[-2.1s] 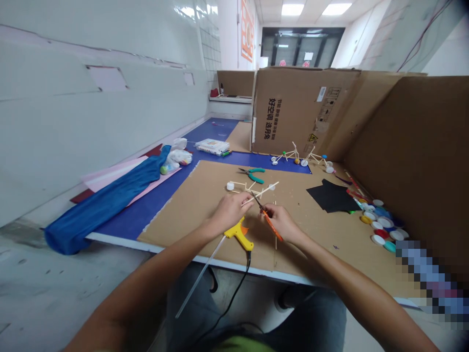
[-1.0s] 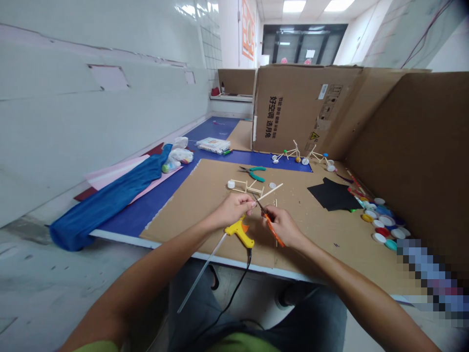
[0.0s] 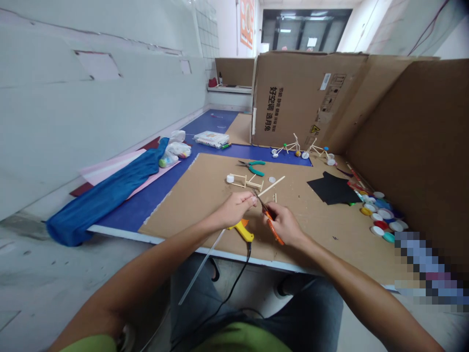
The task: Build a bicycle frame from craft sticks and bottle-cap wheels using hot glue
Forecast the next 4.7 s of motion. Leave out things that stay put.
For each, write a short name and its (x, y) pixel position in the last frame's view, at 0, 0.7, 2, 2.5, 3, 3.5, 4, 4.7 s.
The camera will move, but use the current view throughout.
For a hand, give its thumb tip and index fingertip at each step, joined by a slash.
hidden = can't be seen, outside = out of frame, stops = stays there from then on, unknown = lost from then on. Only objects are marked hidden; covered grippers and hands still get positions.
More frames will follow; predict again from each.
orange-handled scissors: (270, 220) (270, 221) (275, 226) (294, 226) (311, 219) (325, 213) stops
yellow hot glue gun: (243, 230) (243, 230) (243, 230) (243, 230) (243, 230) (243, 230) (243, 230) (237, 219)
thin wooden stick: (265, 191) (266, 194) (269, 196) (263, 195) (275, 198) (267, 206) (248, 205) (227, 197)
short wooden stick offcut: hidden hidden hidden hidden hidden hidden (287, 205) (303, 207)
left hand: (257, 199)/(253, 208) (254, 203)/(251, 213) (262, 206)/(256, 214) (257, 202)/(256, 209) (268, 208)/(266, 215) (267, 210)/(264, 218) (250, 205)/(249, 212) (232, 193)/(229, 199)
right hand: (265, 219)/(264, 219) (266, 222)/(266, 222) (272, 227)/(271, 228) (286, 224)/(287, 221) (300, 204)/(295, 202) (271, 209)/(268, 212) (286, 206)/(282, 207) (243, 237)/(247, 224)

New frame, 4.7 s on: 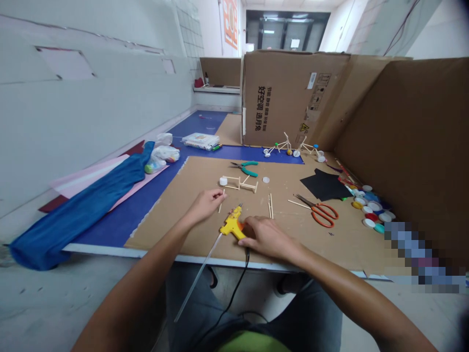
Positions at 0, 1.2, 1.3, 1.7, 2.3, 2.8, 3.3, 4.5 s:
thin wooden stick: (221, 201) (227, 197) (227, 195) (224, 166) (220, 172) (223, 173) (227, 175) (256, 169)
left hand: (226, 196)/(223, 203) (226, 203)/(225, 208) (225, 201)/(224, 207) (222, 171)/(223, 176) (220, 176)/(222, 176) (220, 177)/(224, 177) (223, 178)/(227, 178) (222, 186)/(222, 171)
right hand: (240, 242)/(243, 228) (260, 203)/(260, 204) (265, 188)/(264, 191) (256, 176)/(256, 173) (256, 176)/(255, 177) (259, 173)/(259, 173) (266, 171)/(266, 169) (268, 169)/(264, 171)

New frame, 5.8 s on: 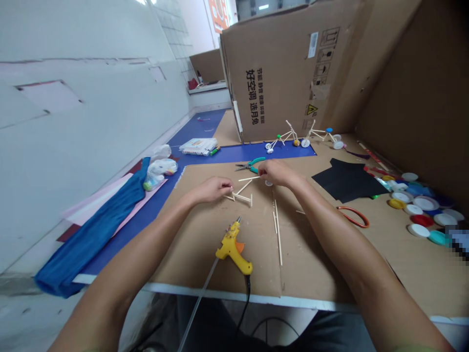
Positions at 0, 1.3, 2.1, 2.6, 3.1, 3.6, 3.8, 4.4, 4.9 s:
stick bicycle frame with white cap wheel: (237, 195) (217, 206) (224, 208) (224, 208) (219, 205) (220, 207) (220, 207) (220, 208) (219, 201)
thin wooden stick: (250, 179) (235, 202) (233, 191) (224, 184) (234, 203) (232, 204) (232, 204) (231, 204) (231, 197)
left hand: (231, 190)/(231, 194) (211, 208)/(214, 195) (230, 196)/(230, 195) (226, 184)/(224, 182) (214, 210)/(215, 210) (218, 211)/(219, 207) (220, 210)/(220, 207) (220, 208)/(216, 212) (214, 201)/(214, 204)
right hand: (265, 176)/(260, 178) (248, 198)/(245, 200) (239, 189)/(237, 192) (240, 186)/(237, 188) (245, 198)/(243, 201) (243, 199)/(241, 202) (243, 200)/(241, 203) (241, 201)/(239, 204) (242, 194)/(239, 197)

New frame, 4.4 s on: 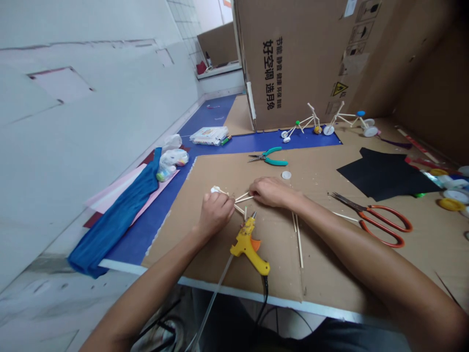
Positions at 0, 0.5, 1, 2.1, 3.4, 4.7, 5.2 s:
stick bicycle frame with white cap wheel: (234, 202) (233, 195) (221, 190) (227, 187) stops
thin wooden stick: (245, 198) (245, 191) (240, 176) (242, 176) stops
left hand: (233, 203)/(230, 206) (227, 195)/(227, 197) (226, 187)/(220, 188) (233, 188)/(226, 188) (229, 186)/(226, 187) stops
right hand: (256, 195)/(254, 198) (258, 188)/(254, 191) (265, 175)/(261, 175) (257, 172)/(259, 174) stops

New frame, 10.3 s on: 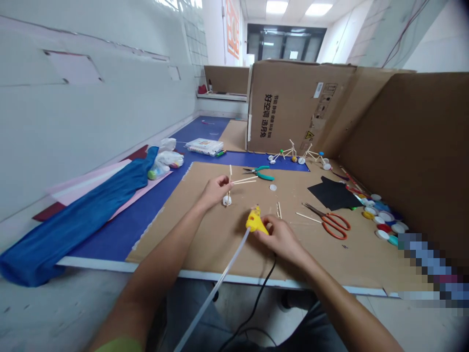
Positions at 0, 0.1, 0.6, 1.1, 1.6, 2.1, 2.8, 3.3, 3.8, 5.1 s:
yellow hot glue gun: (256, 222) (269, 213) (288, 187) (277, 172) (266, 173) (258, 173) (245, 184) (241, 191) (257, 189) (270, 214)
stick bicycle frame with white cap wheel: (231, 187) (231, 187) (238, 187) (241, 196) (241, 201) (242, 202) (243, 215) (239, 218) stops
thin wooden stick: (245, 179) (245, 179) (252, 177) (250, 180) (249, 185) (242, 190) (239, 197) (232, 200) (234, 206) (229, 199)
left hand: (234, 184)/(231, 187) (234, 184)/(232, 187) (243, 184)/(239, 184) (244, 192)/(239, 193) (243, 198)/(238, 196) (229, 188)/(225, 182) (231, 210)/(230, 208) (231, 206)/(234, 206) (233, 201)/(237, 202) (217, 201)/(221, 203)
right hand: (255, 232)/(258, 227) (266, 219)/(265, 216) (279, 188)/(279, 189) (264, 177)/(269, 175) (253, 182)/(257, 178) (246, 184)/(248, 178) (237, 197)/(244, 200) (235, 203)/(240, 206) (245, 199)/(248, 198) (260, 226)/(264, 223)

